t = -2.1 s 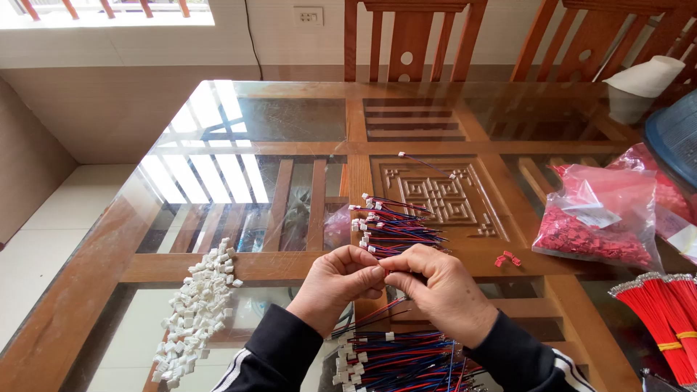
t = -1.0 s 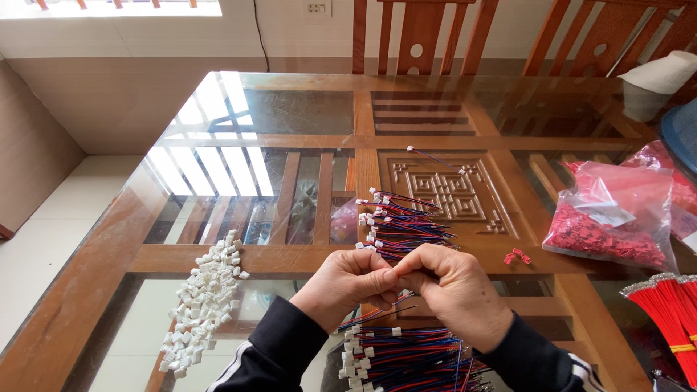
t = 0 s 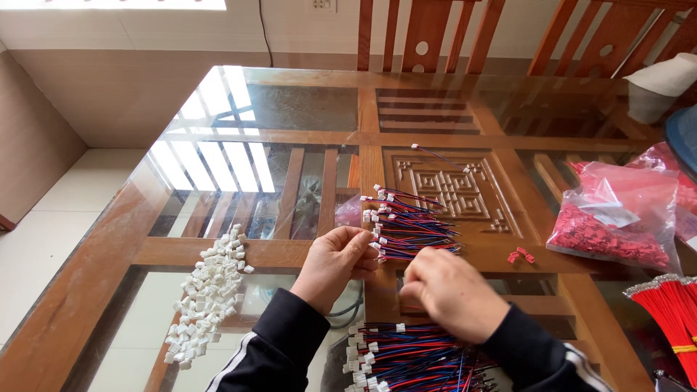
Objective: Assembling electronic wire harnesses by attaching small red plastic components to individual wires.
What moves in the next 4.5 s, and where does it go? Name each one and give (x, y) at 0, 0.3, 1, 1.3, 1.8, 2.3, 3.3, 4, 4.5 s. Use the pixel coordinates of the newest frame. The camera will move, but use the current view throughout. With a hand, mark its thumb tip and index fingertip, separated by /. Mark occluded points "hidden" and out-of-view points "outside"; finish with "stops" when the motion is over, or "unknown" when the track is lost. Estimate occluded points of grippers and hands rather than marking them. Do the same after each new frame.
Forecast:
red, blue and black wire harness with white plug: hidden (410, 272) (415, 259) (417, 261) (413, 262) (415, 257) (431, 290) (400, 259) (398, 267)
small red plastic clip: hidden hidden hidden hidden hidden (452, 246) (402, 261) (401, 244) (398, 256)
left hand: (369, 232)/(371, 242) (383, 249)/(388, 251) (383, 255)/(388, 258) (384, 258)/(388, 259) (382, 257)/(386, 258) (382, 252)/(379, 253) (398, 256)/(395, 262) (389, 247)/(395, 245) (388, 252)/(388, 243)
right hand: (401, 289)/(413, 289) (427, 263)/(440, 271) (533, 251)/(535, 249) (513, 260)/(514, 252) (515, 246)/(514, 250) (453, 247)/(455, 242) (406, 259)/(408, 250) (402, 253)/(401, 247) (399, 261)/(394, 258)

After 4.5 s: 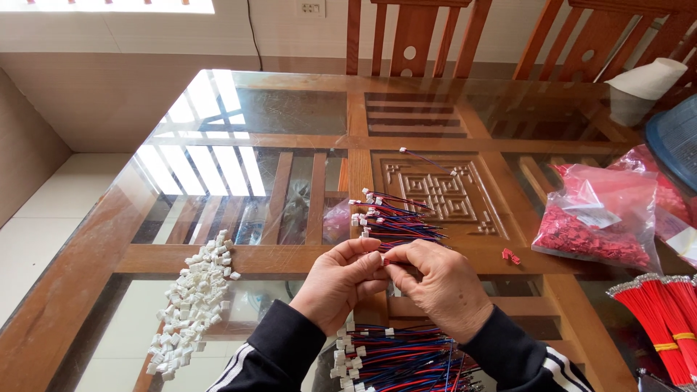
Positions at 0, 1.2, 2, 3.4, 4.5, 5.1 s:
red, blue and black wire harness with white plug: (387, 272) (389, 284) (385, 252) hidden hidden hidden
left hand: (378, 257)/(377, 247) (389, 278)/(393, 260) (382, 256)/(380, 244) (387, 267)/(382, 269) stops
right hand: (388, 266)/(383, 263) (387, 281)/(388, 284) (391, 281)/(392, 265) (507, 261)/(510, 258) (489, 260)/(486, 255) (493, 259)/(497, 247)

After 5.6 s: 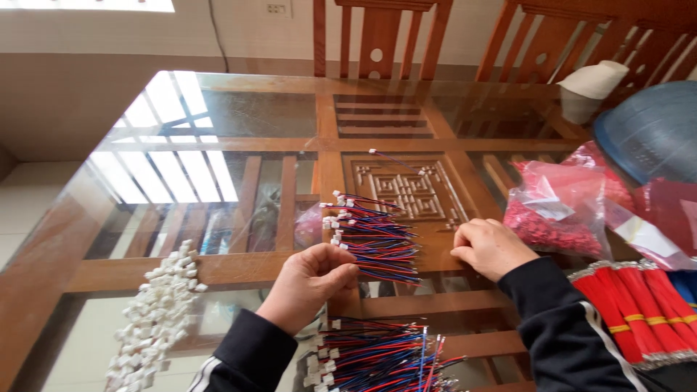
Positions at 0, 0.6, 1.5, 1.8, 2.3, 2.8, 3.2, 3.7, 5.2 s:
red, blue and black wire harness with white plug: (383, 277) (384, 276) (384, 275) (385, 273) (360, 269) (349, 258) (350, 257) (348, 256) (352, 280)
small red plastic clip: hidden (457, 218) (438, 216) (431, 215) (359, 257) (348, 255) (350, 259) (350, 263) (356, 278)
left hand: (355, 268)/(352, 266) (353, 270)/(356, 265) (355, 269)/(358, 266) (355, 266)/(355, 262) (343, 251)/(343, 251) (344, 255)/(341, 249) (346, 258)/(341, 249) (345, 260)/(342, 249) (353, 273)/(349, 246)
right hand: (455, 252)/(464, 252) (474, 237)/(479, 240) (458, 217)/(464, 223) (431, 219)/(435, 215) (361, 265)/(357, 255) (349, 264)/(343, 258) (349, 269)/(346, 262) (352, 265)/(348, 259) (348, 279)/(344, 276)

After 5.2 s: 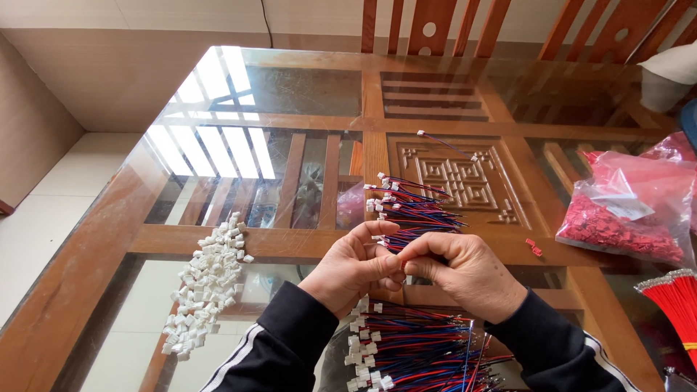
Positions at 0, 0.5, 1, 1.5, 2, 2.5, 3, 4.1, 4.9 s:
red, blue and black wire harness with white plug: (399, 267) (402, 262) (404, 266) (411, 238) hidden hidden hidden hidden hidden
red, blue and black wire harness with white plug: hidden hidden hidden hidden hidden outside (443, 289) (434, 250) (408, 239)
left hand: (400, 260)/(396, 232) (404, 259)/(402, 237) (408, 268)/(407, 237) (389, 235)/(385, 219) (386, 233)/(393, 229) (390, 238)/(398, 236) (401, 243)/(413, 251) (409, 248)/(411, 246) (398, 238)/(400, 233)
right hand: (395, 266)/(391, 262) (395, 265)/(396, 265) (400, 270)/(404, 267) (414, 242)/(405, 232) (401, 294)/(416, 296) outside (446, 294)/(451, 297) (522, 241)/(531, 250) (414, 253)/(407, 240)

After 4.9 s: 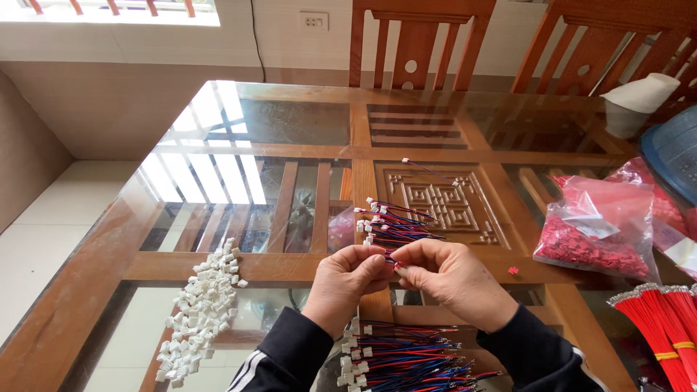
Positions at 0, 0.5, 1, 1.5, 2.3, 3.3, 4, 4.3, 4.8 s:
red, blue and black wire harness with white plug: (392, 259) (394, 260) (408, 267) (402, 267) (394, 272) (395, 288) (392, 280) (392, 240) (391, 235)
left hand: (383, 258)/(385, 254) (387, 264)/(387, 259) (390, 266)/(390, 264) (389, 267)/(386, 263) (383, 264)/(389, 271) (394, 279)/(395, 288) (393, 272)/(393, 276) (377, 255)/(376, 249) (377, 253)/(389, 269)
right hand: (398, 273)/(392, 260) (398, 271)/(397, 263) (395, 273)/(393, 260) (395, 273)/(393, 266) (391, 275)/(384, 268) (394, 280)/(397, 289) (391, 276)/(390, 277) (381, 306)/(389, 299) (394, 299)/(409, 305)

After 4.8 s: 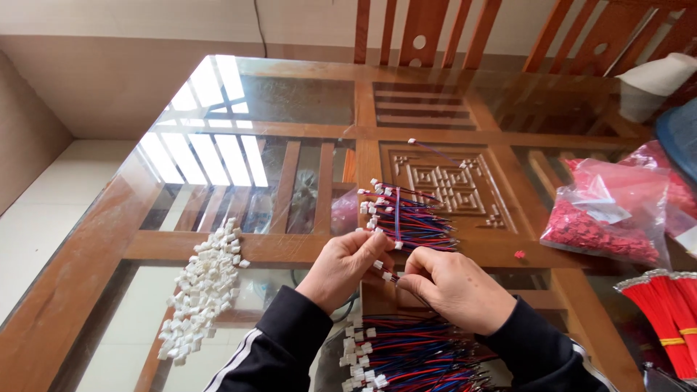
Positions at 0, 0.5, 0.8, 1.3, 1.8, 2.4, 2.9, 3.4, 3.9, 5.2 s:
red, blue and black wire harness with white plug: (397, 216) (403, 213) (400, 233) (397, 221) hidden hidden hidden hidden hidden hidden
red, blue and black wire harness with white plug: (396, 279) (423, 294) (426, 295) (427, 298) (412, 261) (417, 257) (417, 258) stops
small red plastic clip: (519, 254) (519, 254) (519, 254) (519, 254) (519, 254) (519, 254) (518, 254) (522, 251) (526, 247) (535, 248)
left hand: (382, 234)/(395, 251) (393, 264)/(397, 264) (394, 266)/(398, 266) (397, 285)/(401, 278) (387, 262)/(390, 250) (383, 255)/(384, 241) stops
right hand: (399, 281)/(414, 287) (414, 242)/(406, 240) (398, 235)/(400, 239) (402, 215)/(399, 222) (400, 312)/(402, 315) (528, 262)/(526, 249) (515, 261)/(522, 251) (529, 249)/(530, 256) (534, 252)/(521, 245) (538, 255)/(532, 247)

